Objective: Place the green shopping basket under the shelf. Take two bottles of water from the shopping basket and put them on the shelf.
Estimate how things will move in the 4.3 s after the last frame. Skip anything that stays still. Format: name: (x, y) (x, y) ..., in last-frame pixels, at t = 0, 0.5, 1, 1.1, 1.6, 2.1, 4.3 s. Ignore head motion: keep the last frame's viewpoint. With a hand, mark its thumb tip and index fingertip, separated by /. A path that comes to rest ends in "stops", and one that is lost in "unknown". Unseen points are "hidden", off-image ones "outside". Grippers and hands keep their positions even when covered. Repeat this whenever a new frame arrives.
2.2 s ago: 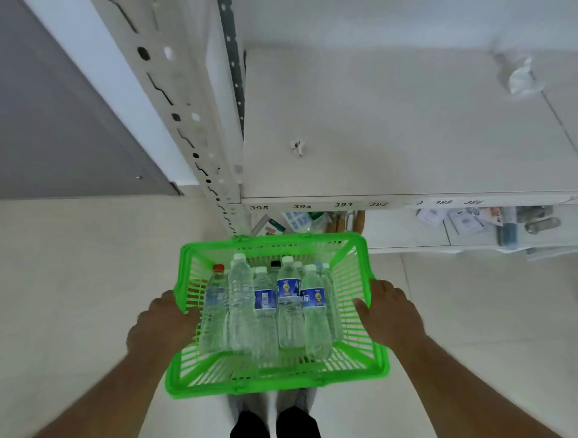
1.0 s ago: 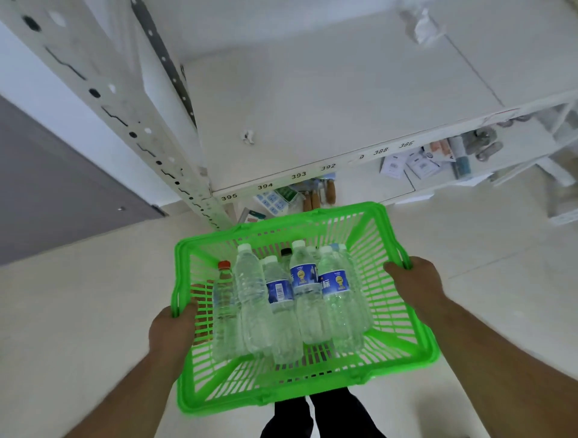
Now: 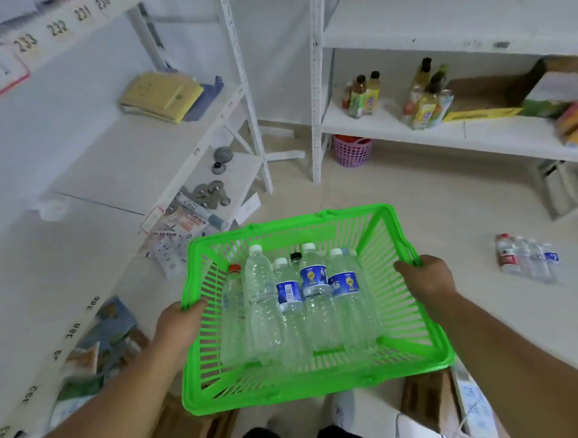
green shopping basket: (309, 309) (359, 231) (372, 182) (373, 177) (364, 170) (358, 180) (354, 193)
clear unlabelled water bottle with white cap: (263, 303) (263, 303) (263, 303) (263, 303) (263, 303) (263, 303) (336, 186)
blue-label water bottle: (292, 312) (292, 312) (292, 312) (292, 312) (292, 312) (292, 312) (345, 196)
left hand: (206, 301)/(206, 316) (285, 207)/(282, 215) (313, 157)/(309, 162) (316, 153)/(313, 160) (319, 151)/(313, 156) (321, 165)/(317, 167) (345, 190)/(335, 194)
right hand: (395, 265)/(406, 279) (441, 212)/(448, 223) (439, 172)/(444, 181) (436, 168)/(441, 175) (415, 165)/(419, 169) (400, 179)/(403, 181) (343, 186)/(346, 191)

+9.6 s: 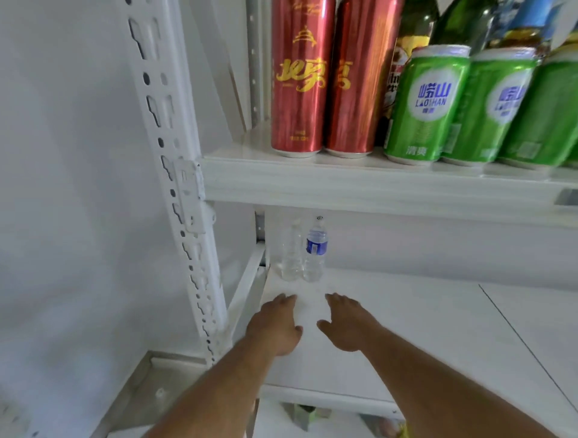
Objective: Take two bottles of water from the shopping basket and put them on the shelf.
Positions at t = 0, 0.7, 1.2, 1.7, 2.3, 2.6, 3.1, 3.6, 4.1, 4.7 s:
left hand: (301, 323)/(292, 290) outside/(347, 437) outside outside outside outside outside outside outside outside
right hand: (319, 318)/(328, 298) outside/(401, 437) outside outside outside outside outside outside outside outside

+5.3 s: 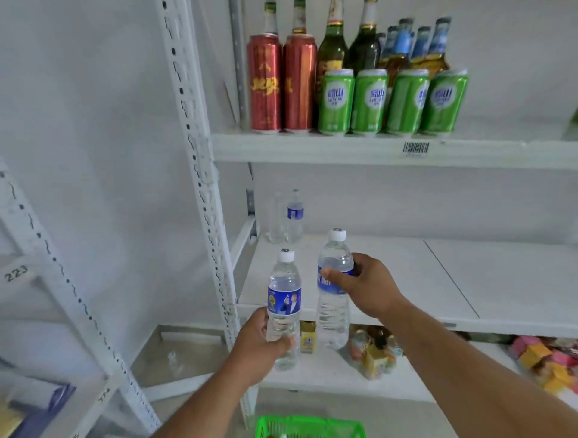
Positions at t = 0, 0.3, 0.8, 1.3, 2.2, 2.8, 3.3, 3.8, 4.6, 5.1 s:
blue-label water bottle: (284, 310) (297, 293) (294, 271) (278, 250) (276, 229) stops
blue-label water bottle: (334, 289) (344, 267) (336, 253) (308, 236) (295, 223) (298, 228) stops
left hand: (295, 344)/(288, 316) (312, 321)/(300, 297) (311, 290)/(297, 273) (287, 266)/(280, 253) (281, 242)/(274, 233) (283, 240)/(275, 231) (282, 250)/(270, 238) (284, 270)/(279, 249) (307, 397)/(295, 367) outside/(264, 434)
right hand: (324, 270)/(332, 269) (336, 249)/(340, 250) (330, 233)/(334, 231) (301, 224)/(302, 222) (288, 216)/(291, 215) (289, 224)/(295, 223) (299, 242)/(307, 238) (303, 266)/(312, 250) (338, 398)/(344, 372) outside/(327, 435)

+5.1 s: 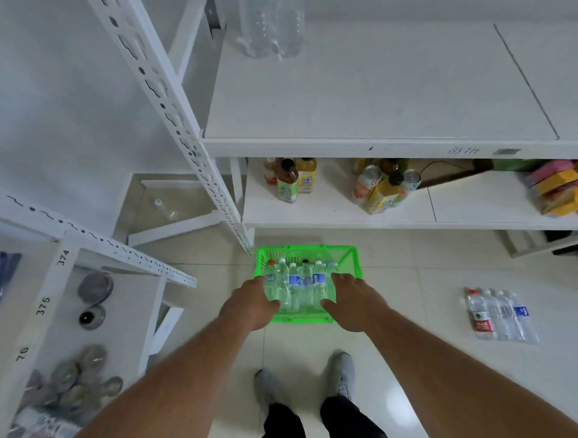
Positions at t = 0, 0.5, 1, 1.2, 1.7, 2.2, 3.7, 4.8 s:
clear water bottle with white cap and pale label: (283, 284) (283, 284) (283, 284) (283, 284) (282, 280) (283, 279) (284, 248) (304, 109)
clear water bottle with black cap: (306, 284) (306, 284) (306, 284) (306, 284) (306, 282) (305, 283) (315, 239) (443, 24)
left hand: (280, 301)/(264, 276) (285, 297)/(270, 283) (289, 293)/(276, 285) (287, 292)/(274, 284) (290, 286)/(276, 286) (291, 288)/(278, 283) (295, 264)/(288, 255) (328, 162)/(297, 124)
right hand: (322, 298)/(334, 274) (311, 281)/(321, 268) (304, 288)/(314, 282) (300, 287)/(310, 282) (302, 279)/(305, 282) (300, 271)/(308, 277) (305, 232)/(313, 226) outside

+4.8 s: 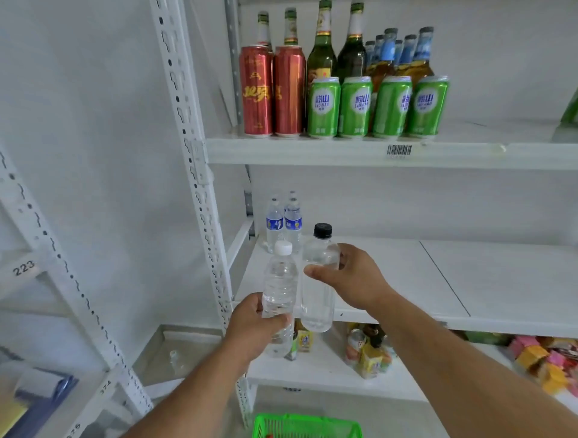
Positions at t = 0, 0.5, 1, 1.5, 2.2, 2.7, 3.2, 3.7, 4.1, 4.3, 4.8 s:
clear water bottle with white cap and pale label: (280, 298) (286, 279) (268, 254) (271, 241) (273, 234) stops
clear water bottle with black cap: (319, 278) (326, 261) (301, 241) (297, 232) (293, 234) stops
left hand: (290, 320)/(279, 303) (298, 294)/(287, 283) (277, 268)/(269, 258) (278, 254)/(272, 247) (279, 246)/(272, 237) (279, 246)/(272, 238) (279, 259)/(269, 248) (276, 279)/(270, 258) (284, 312)/(278, 287) (294, 348)/(288, 319) (277, 428)/(267, 391)
right hand: (307, 268)/(318, 259) (316, 252)/(325, 243) (290, 233)/(302, 228) (288, 227)/(296, 222) (285, 231)/(292, 223) (285, 232)/(293, 224) (294, 245)/(311, 239) (293, 278)/(302, 260) (306, 316)/(315, 291) (317, 350)/(327, 324) (323, 427)/(338, 400)

